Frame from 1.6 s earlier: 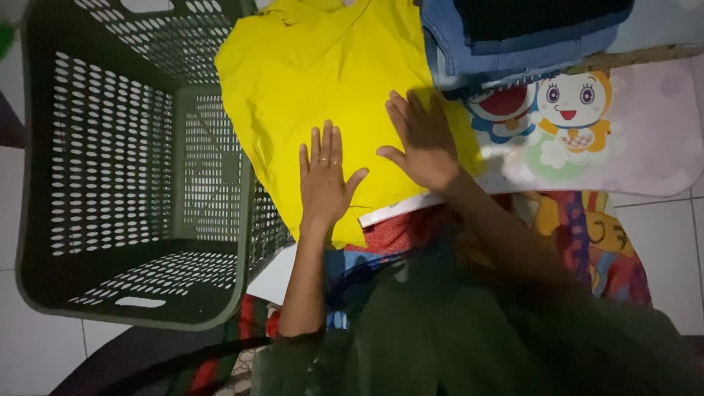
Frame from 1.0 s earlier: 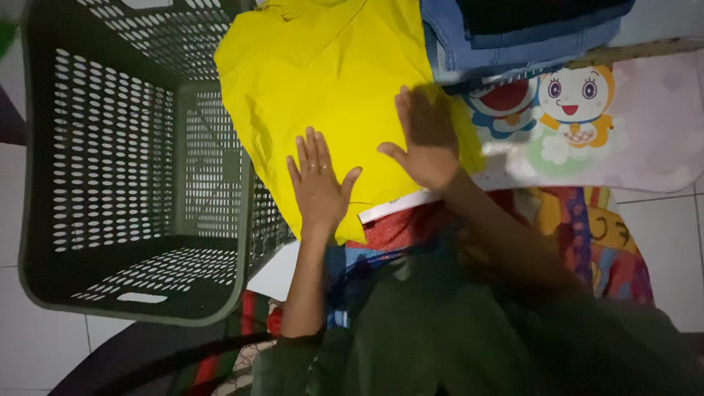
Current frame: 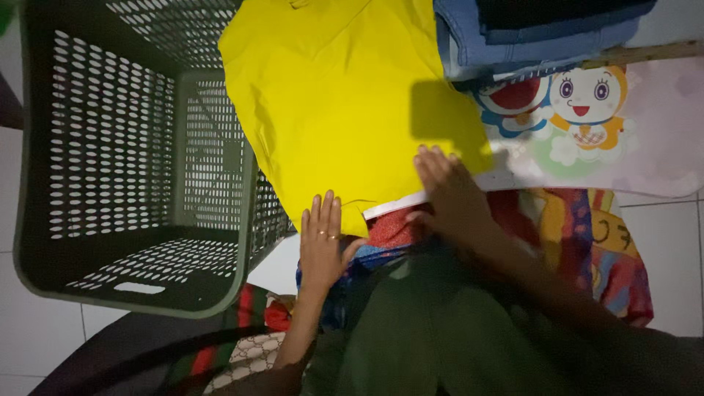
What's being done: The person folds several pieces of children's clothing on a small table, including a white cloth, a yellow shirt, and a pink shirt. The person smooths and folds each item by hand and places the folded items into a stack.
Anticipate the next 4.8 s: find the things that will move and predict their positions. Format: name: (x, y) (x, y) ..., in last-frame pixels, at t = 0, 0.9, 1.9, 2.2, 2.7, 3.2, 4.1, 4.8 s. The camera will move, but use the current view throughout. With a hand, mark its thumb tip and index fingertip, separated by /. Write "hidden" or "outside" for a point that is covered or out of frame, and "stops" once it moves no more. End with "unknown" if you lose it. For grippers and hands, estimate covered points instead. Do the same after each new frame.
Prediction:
yellow child's T-shirt with cartoon bus print: (350, 108) (350, 116) (342, 108) (347, 115) (349, 115) (351, 121) (348, 126) (352, 128)
left hand: (366, 240)/(334, 200) (319, 252)/(321, 239) (286, 194)/(257, 182) (290, 207)/(284, 206) (301, 205)/(295, 210) (300, 203)/(281, 193) (302, 205)/(289, 187) (289, 202)/(284, 177)
right hand: (405, 219)/(420, 159) (447, 215)/(452, 170) (472, 126)/(484, 131) (484, 118)/(493, 117) (483, 116)/(485, 106) (439, 161)/(443, 133) (447, 194)/(460, 134) (351, 232)/(327, 183)

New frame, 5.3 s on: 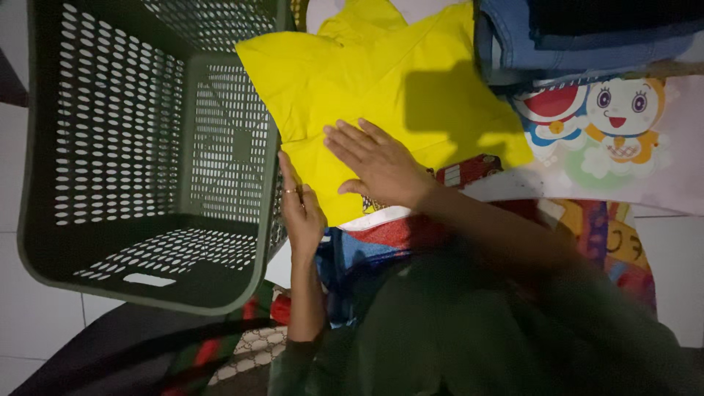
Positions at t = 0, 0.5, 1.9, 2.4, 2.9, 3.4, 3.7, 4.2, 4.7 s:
yellow child's T-shirt with cartoon bus print: (381, 118) (375, 118) (376, 117) (373, 117) (371, 116) (371, 116) (369, 120) (378, 137) (377, 136)
left hand: (303, 187)/(279, 152) (311, 182)/(299, 166) (303, 190)/(304, 185) (313, 196)/(298, 186) (387, 204)/(345, 162) (406, 207)/(385, 164) (402, 200)/(413, 169) (401, 217)/(417, 198) (401, 136)/(398, 99)
right hand: (341, 195)/(330, 141) (351, 163)/(361, 153) (377, 188)/(363, 181) (371, 197)/(358, 184) (402, 200)/(401, 151) (448, 184)/(465, 123) (480, 144)/(506, 114) (495, 163)/(510, 157) (415, 144)/(417, 104)

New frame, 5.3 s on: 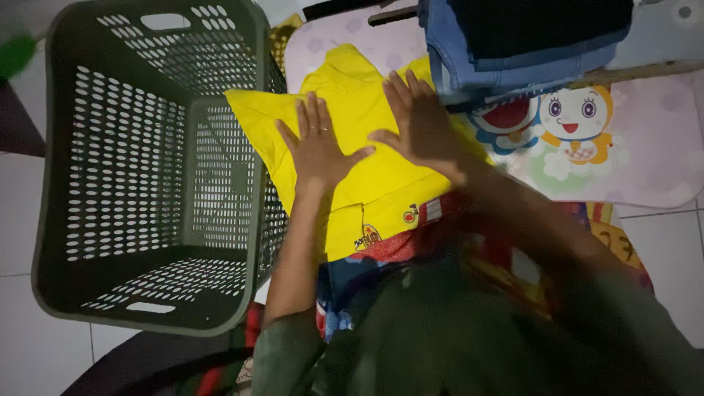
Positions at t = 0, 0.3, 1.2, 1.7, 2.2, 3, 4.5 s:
yellow child's T-shirt with cartoon bus print: (357, 163) (357, 163) (345, 157) (344, 156) (362, 179) (379, 177) (413, 174)
left hand: (367, 146)/(315, 100) (291, 119)/(231, 114) (221, 131)/(229, 123) (214, 140)/(224, 136) (254, 215)/(268, 212) (296, 181)/(295, 171) (304, 128)/(299, 129)
right hand: (373, 137)/(386, 83) (379, 109)/(373, 74) (398, 84)/(395, 68) (415, 59)/(401, 50) (447, 128)/(434, 116) (407, 138)/(412, 118) (519, 127)/(533, 132)

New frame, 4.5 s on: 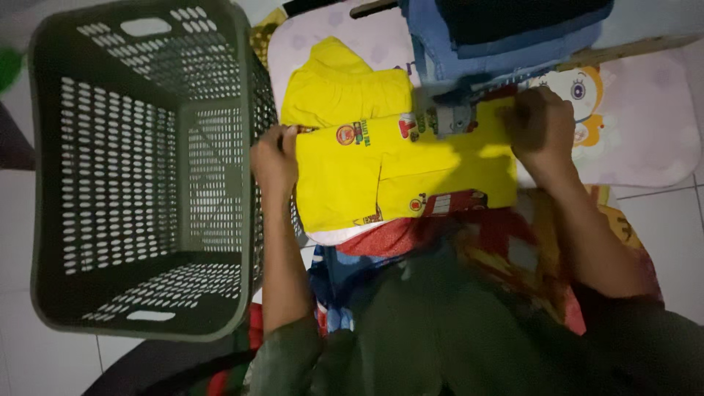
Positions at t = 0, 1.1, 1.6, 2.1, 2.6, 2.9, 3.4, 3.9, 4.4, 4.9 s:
left hand: (290, 125)/(286, 127) (404, 169)/(375, 124) (421, 169)/(390, 120) (417, 167)/(377, 122) (366, 170)/(322, 134) (335, 169)/(289, 140) (294, 182)/(301, 161) (284, 188)/(296, 172) (299, 163)/(295, 164) (293, 157)/(282, 154)
right hand: (505, 110)/(519, 115) (401, 181)/(405, 128) (432, 168)/(447, 118) (456, 159)/(492, 107) (414, 183)/(427, 132) (412, 179)/(425, 124) (391, 176)/(379, 151) (367, 184)/(361, 178) (360, 147)/(371, 145) (358, 151)/(362, 124)

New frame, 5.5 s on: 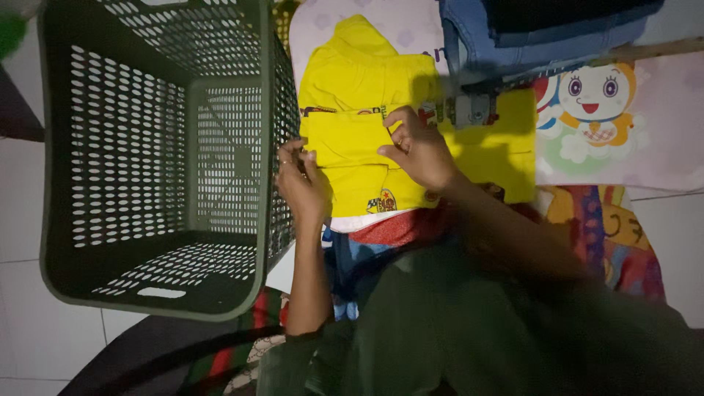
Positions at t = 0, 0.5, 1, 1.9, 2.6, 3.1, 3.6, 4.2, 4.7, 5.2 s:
yellow child's T-shirt with cartoon bus print: (417, 156) (420, 161) (420, 161) (420, 161) (420, 161) (422, 164) (425, 162) (369, 164) stops
left hand: (309, 154)/(299, 144) (348, 157)/(334, 127) (389, 169)/(351, 125) (446, 187)/(410, 134) (494, 196)/(461, 125) (499, 211)/(470, 134) (465, 220)/(431, 158) (448, 232)/(428, 202) (379, 187)/(382, 175) (369, 152)/(326, 119)
right hand: (381, 151)/(393, 125) (370, 167)/(371, 120) (395, 173)/(417, 117) (461, 171)/(495, 116) (499, 140)/(552, 102) (514, 136)/(529, 125) (518, 122)/(513, 105) (335, 152)/(339, 135) (375, 134)/(370, 116) (380, 154)/(407, 96)

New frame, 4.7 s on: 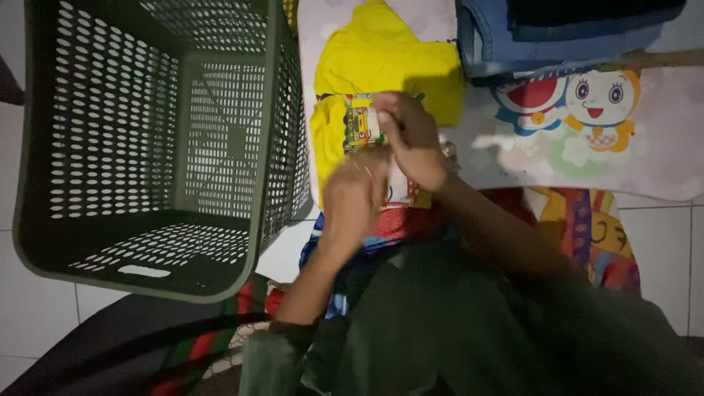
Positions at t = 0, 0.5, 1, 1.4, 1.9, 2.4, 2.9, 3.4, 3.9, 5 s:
yellow child's T-shirt with cartoon bus print: (371, 151) (370, 149) (370, 149) (370, 149) (371, 154) (378, 149) (386, 67) (392, 112) (389, 111) (379, 120)
left hand: (380, 174)/(384, 161) (372, 137)/(329, 99) (361, 138)/(337, 100) (351, 192)/(337, 148) (411, 123)/(409, 86) (403, 95)/(394, 80) (344, 115)/(346, 111) (357, 176)/(346, 174) (359, 175)/(347, 183) (331, 116)/(318, 117)
right hand: (379, 118)/(376, 99) (383, 140)/(416, 81) (372, 151)/(393, 92) (387, 198)/(408, 132) (408, 201)/(439, 148) (428, 181)/(436, 162) (456, 118)/(452, 116) (461, 145)/(465, 136) (448, 146)/(466, 141) (431, 115)/(447, 95)

